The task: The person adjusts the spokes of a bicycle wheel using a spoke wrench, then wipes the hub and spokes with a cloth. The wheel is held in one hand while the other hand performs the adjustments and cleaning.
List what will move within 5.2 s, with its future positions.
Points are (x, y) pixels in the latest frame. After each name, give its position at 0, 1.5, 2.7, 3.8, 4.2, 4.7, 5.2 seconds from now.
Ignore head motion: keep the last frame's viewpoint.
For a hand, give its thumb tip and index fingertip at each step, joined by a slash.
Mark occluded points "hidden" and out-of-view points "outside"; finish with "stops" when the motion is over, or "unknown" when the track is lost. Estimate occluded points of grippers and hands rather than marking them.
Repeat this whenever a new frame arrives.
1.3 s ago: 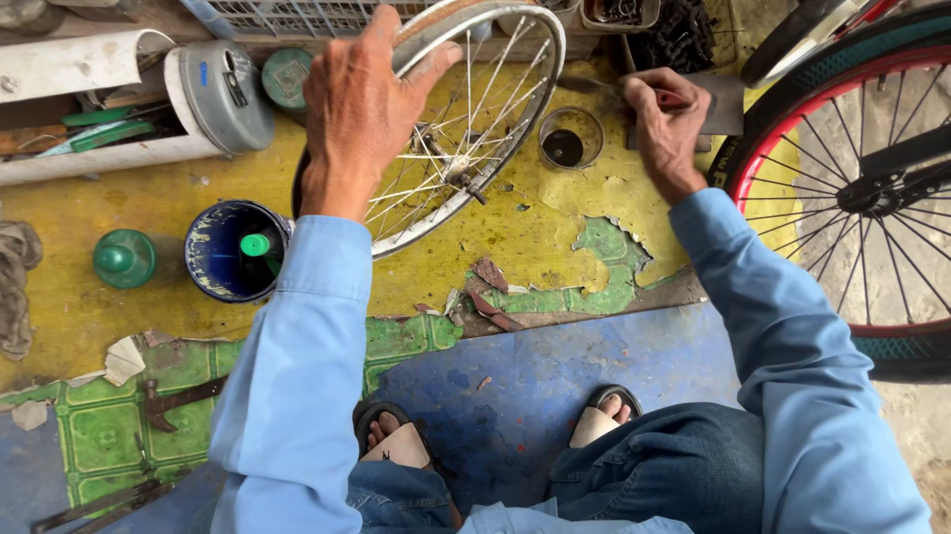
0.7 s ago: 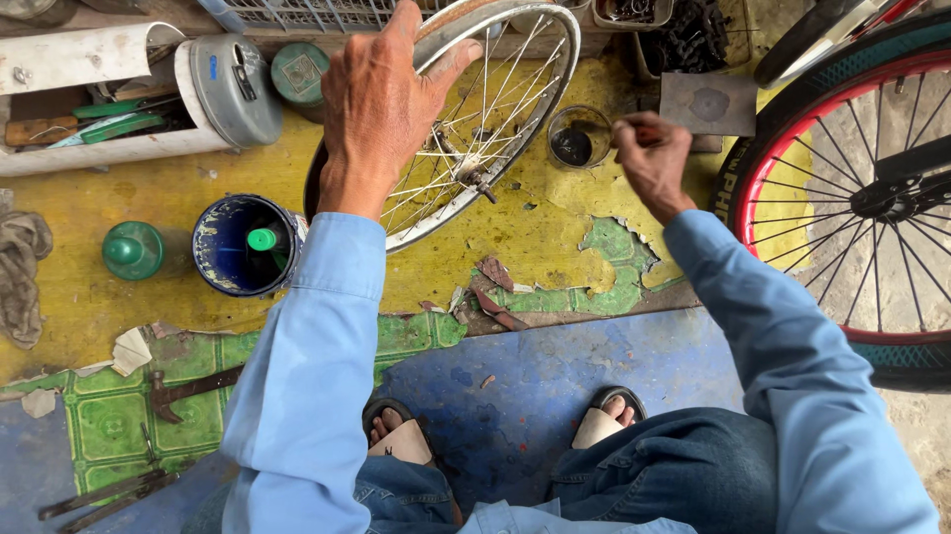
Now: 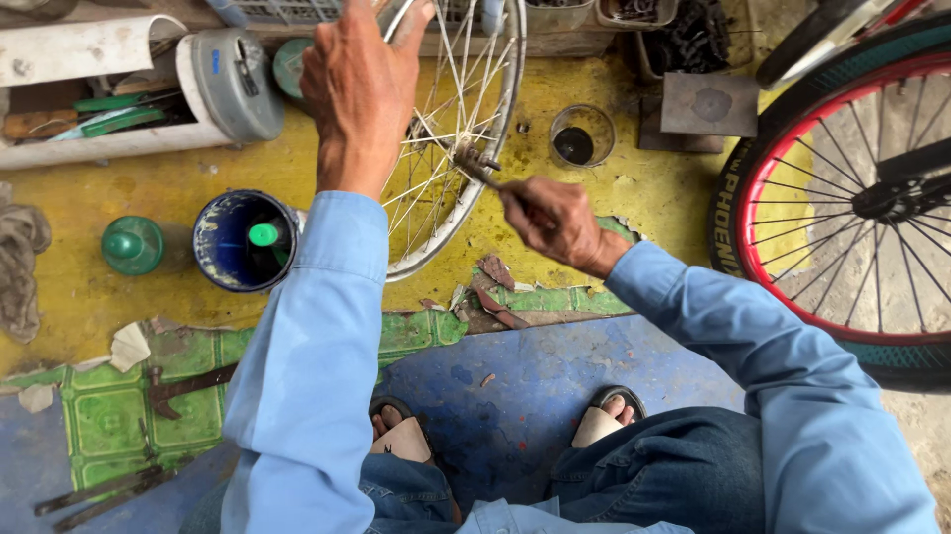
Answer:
small dark brush with red handle: (502, 185) (515, 177) (594, 137) (634, 178) (573, 116) (561, 150) (596, 95)
clear plastic cup of dark liquid: (581, 136) (581, 136) (581, 136) (625, 130) (570, 81) (579, 26) (579, 26)
left hand: (426, 4)/(384, 9) (408, 14)/(363, 8) (429, 27)/(387, 16) (423, 53)/(368, 69) (422, 35)/(368, 49) (406, 28)/(352, 49) (414, 32)/(362, 45)
right hand: (504, 195)/(502, 192) (529, 184)/(521, 174) (608, 140)/(635, 96) (632, 192)/(653, 188) (576, 119)/(578, 118) (555, 145)/(549, 140) (626, 67)/(626, 77)

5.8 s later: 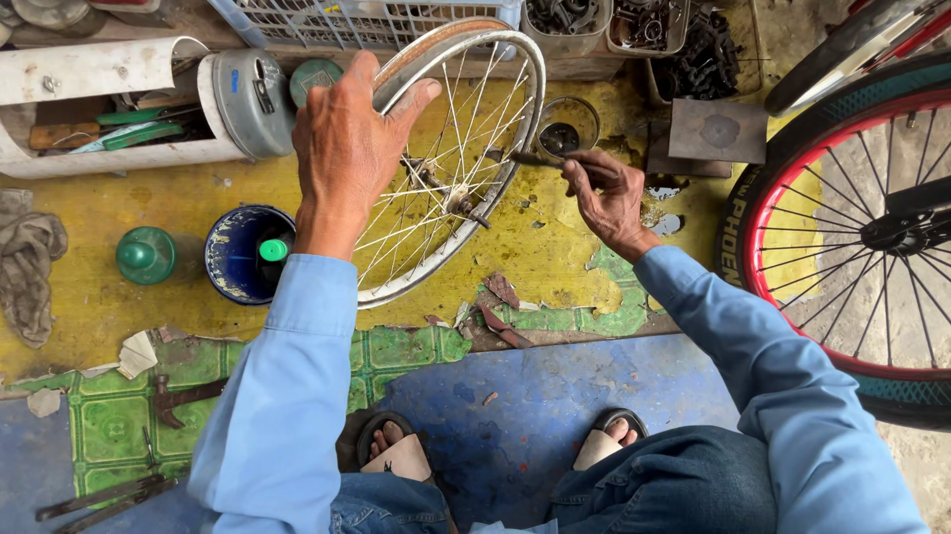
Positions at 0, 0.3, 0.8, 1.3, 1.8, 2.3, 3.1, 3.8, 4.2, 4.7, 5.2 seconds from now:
silver spoked bicycle wheel without tire: (437, 184) (441, 185) (447, 181) (449, 178) (450, 181) (432, 187) (440, 194) (445, 190) (445, 187) (449, 184) (458, 174)
small dark brush with red handle: (553, 163) (521, 180) (538, 146) (526, 174) (605, 124) (598, 114) (637, 100) (647, 86) (650, 74) (624, 56) (624, 56)
clear plastic cup of dark liquid: (566, 129) (566, 129) (566, 129) (566, 129) (566, 129) (581, 112) (627, 82) (613, 86) (628, 72) stops
left hand: (433, 89)/(386, 92) (436, 87)/(385, 94) (451, 87)/(396, 86) (456, 89)/(404, 91) (452, 97)/(400, 100) (418, 118)/(362, 126) (434, 128)/(372, 136) (449, 130)/(391, 133) (450, 127)/(393, 128) (452, 124)/(396, 122) (469, 101)/(411, 91)
right hand: (571, 162)/(568, 160) (541, 169)/(536, 165) (545, 171)/(541, 161) (536, 180)/(529, 170) (626, 109)/(627, 112) (578, 135)/(595, 128) (626, 94)/(669, 94) (640, 72)/(646, 75) (661, 69)/(658, 73) (683, 55)/(699, 18) (663, 218)/(666, 204)

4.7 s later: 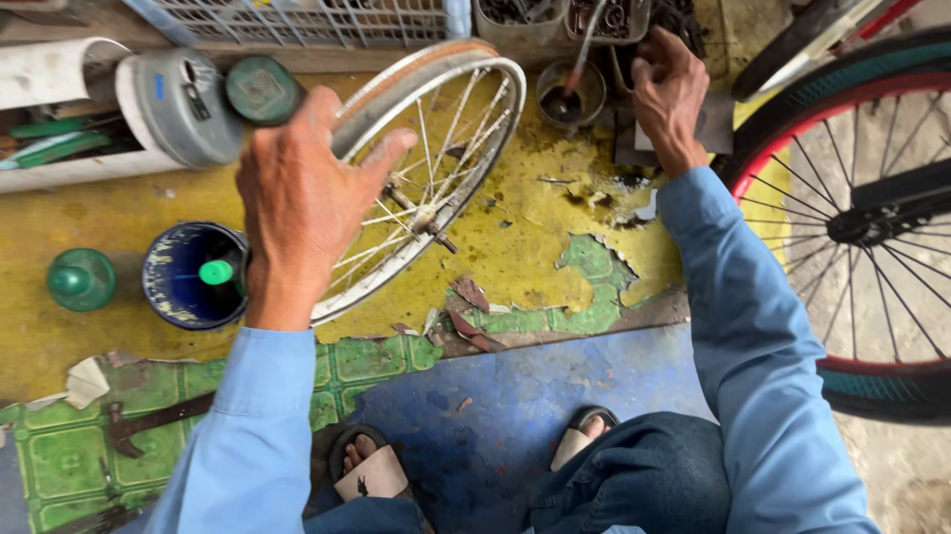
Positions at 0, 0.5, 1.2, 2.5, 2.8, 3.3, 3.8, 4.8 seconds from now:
silver spoked bicycle wheel without tire: (406, 200) (415, 189) (407, 191) (443, 167) (494, 163) (494, 141) (455, 173) (421, 200)
small dark brush with red handle: (584, 52) (584, 52) (565, 198) (625, 6) stops
left hand: (405, 139)/(346, 139) (421, 114)/(359, 105) (415, 121)/(355, 119) (496, 131)/(441, 110) (594, 121)/(552, 95) (601, 132)/(555, 70) (494, 61)/(458, 79) (417, 99)/(398, 3)
right hand: (641, 50)/(656, 13) (629, 213)/(632, 197) (579, 193)/(561, 186) (526, 252)/(526, 236) (591, 178)/(591, 170) (623, 116)/(626, 71) (552, 248)/(550, 242) (479, 379)/(459, 348)

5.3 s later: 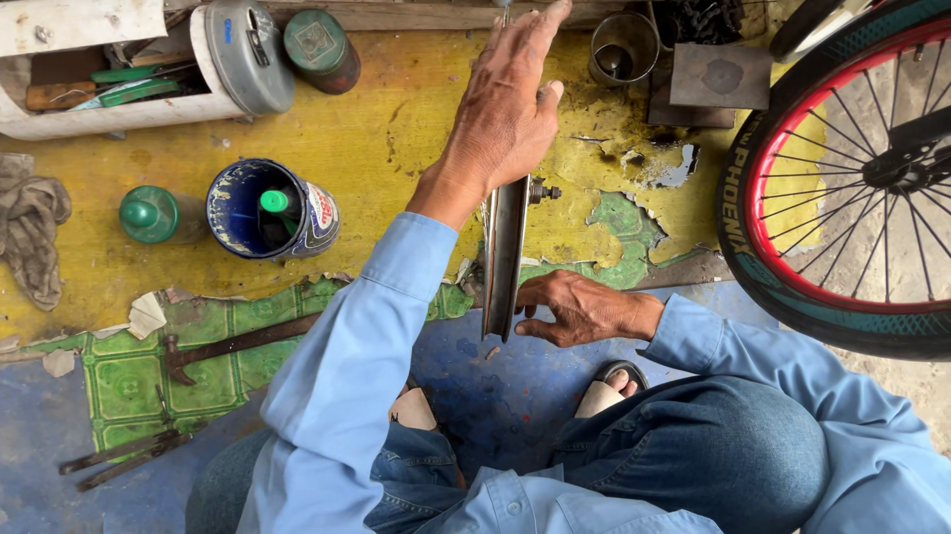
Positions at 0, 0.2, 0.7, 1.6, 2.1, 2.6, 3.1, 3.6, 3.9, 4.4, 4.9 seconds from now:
silver spoked bicycle wheel without tire: (505, 185) (497, 185) (501, 192) (481, 218) (483, 207) (493, 196) (498, 185) (494, 186) (480, 192) (427, 189) (428, 193)
small dark brush with red handle: outside outside outside (634, 45) (626, 69) (605, 160) (595, 199) (577, 212) (582, 163) (509, 196) (508, 221)
left hand: (555, 86)/outside (543, 91)/(550, 8) (548, 100)/(559, 15) (527, 139)/(535, 57) (529, 124)/(536, 49) (538, 101)/(545, 26) (544, 78)/(550, 3) (536, 90)/(549, 19) (519, 111)/(541, 29) (406, 108)/(379, 88) (414, 127)/(388, 94)
right hand: (522, 332)/(513, 315) (536, 276)/(525, 265) (563, 216)/(563, 206) outside (628, 71)/(632, 64) (631, 177)/(629, 169) (573, 219)/(575, 204) (572, 230)/(571, 227) (588, 147)/(588, 160) (518, 189)/(516, 194) (527, 225)/(528, 227)

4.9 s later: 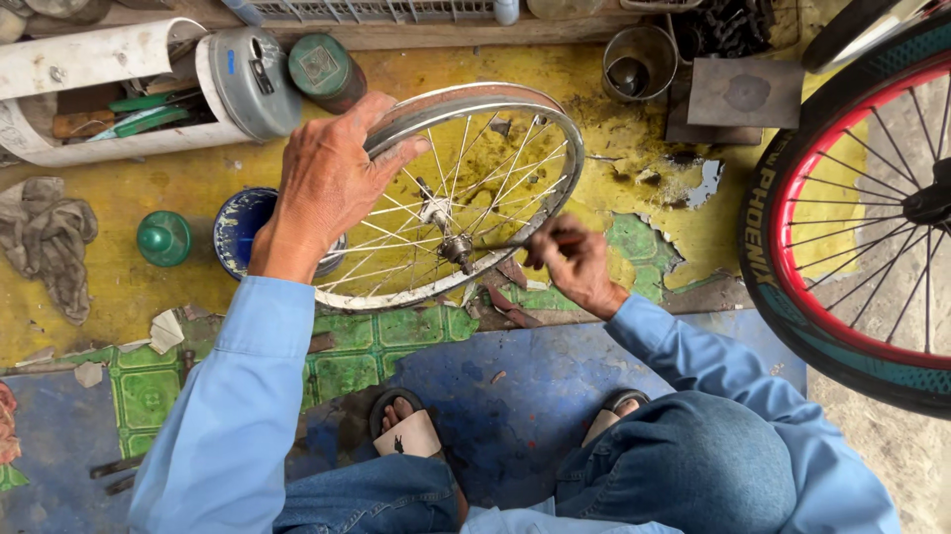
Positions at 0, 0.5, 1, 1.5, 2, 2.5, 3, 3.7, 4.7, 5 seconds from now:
silver spoked bicycle wheel without tire: (441, 212) (433, 204) (441, 204) (484, 203) (523, 212) (526, 208) (525, 208) (526, 210) (527, 196) (529, 165)
small dark brush with red handle: (520, 243) (528, 256) (537, 248) (566, 228) (611, 181) hidden hidden (574, 211) (580, 182) (568, 163)
left hand: (426, 148)/(401, 114) (395, 93)/(363, 81) (397, 85)/(362, 65) (488, 93)/(438, 27) (604, 109)/(556, 32) (611, 101)/(570, 24) (642, 112)/(619, 19) (626, 109)/(603, 23) (647, 93)/outside (444, 273)/(421, 220)
right hand: (544, 237)/(546, 238) (540, 268)/(540, 258) (545, 261)/(546, 251) (570, 226)/(573, 226) (584, 189)/(588, 193) (566, 205)/(572, 206) (554, 227)/(548, 200) (563, 222)/(547, 210) (565, 193)/(560, 174) (561, 169)/(560, 160)

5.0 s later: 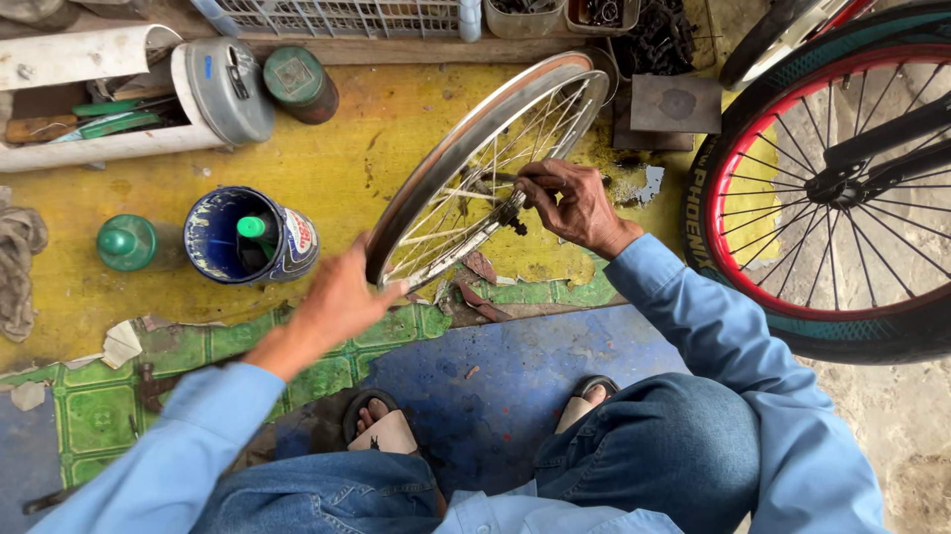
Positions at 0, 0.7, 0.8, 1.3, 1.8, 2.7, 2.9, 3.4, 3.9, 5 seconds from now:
silver spoked bicycle wheel without tire: (487, 181) (406, 238) (409, 240) (417, 236) (415, 237) (423, 177) (419, 186) (419, 179) (425, 171) (430, 169)
small dark brush with red handle: (523, 179) (459, 259) (441, 248) (433, 257) (447, 246) (472, 192) (503, 173) (457, 201) (484, 175) (475, 212)
left hand: (411, 284)/(387, 235) (480, 158)/(441, 128) (485, 153)/(447, 123) (489, 161)/(460, 139) (492, 146)/(460, 116) (345, 157)/(326, 134) (400, 173)/(382, 143) (439, 131)/(428, 98) (458, 118)/(446, 93) (467, 96)/(450, 75)
right hand: (517, 185)/(516, 177) (480, 276)/(468, 259) (451, 276)/(433, 256) (441, 272)/(421, 252) (443, 257)/(427, 241) (466, 196)/(462, 183) (508, 173)/(503, 168) (449, 198)/(441, 189) (469, 187)/(461, 175) (476, 212)/(472, 210)

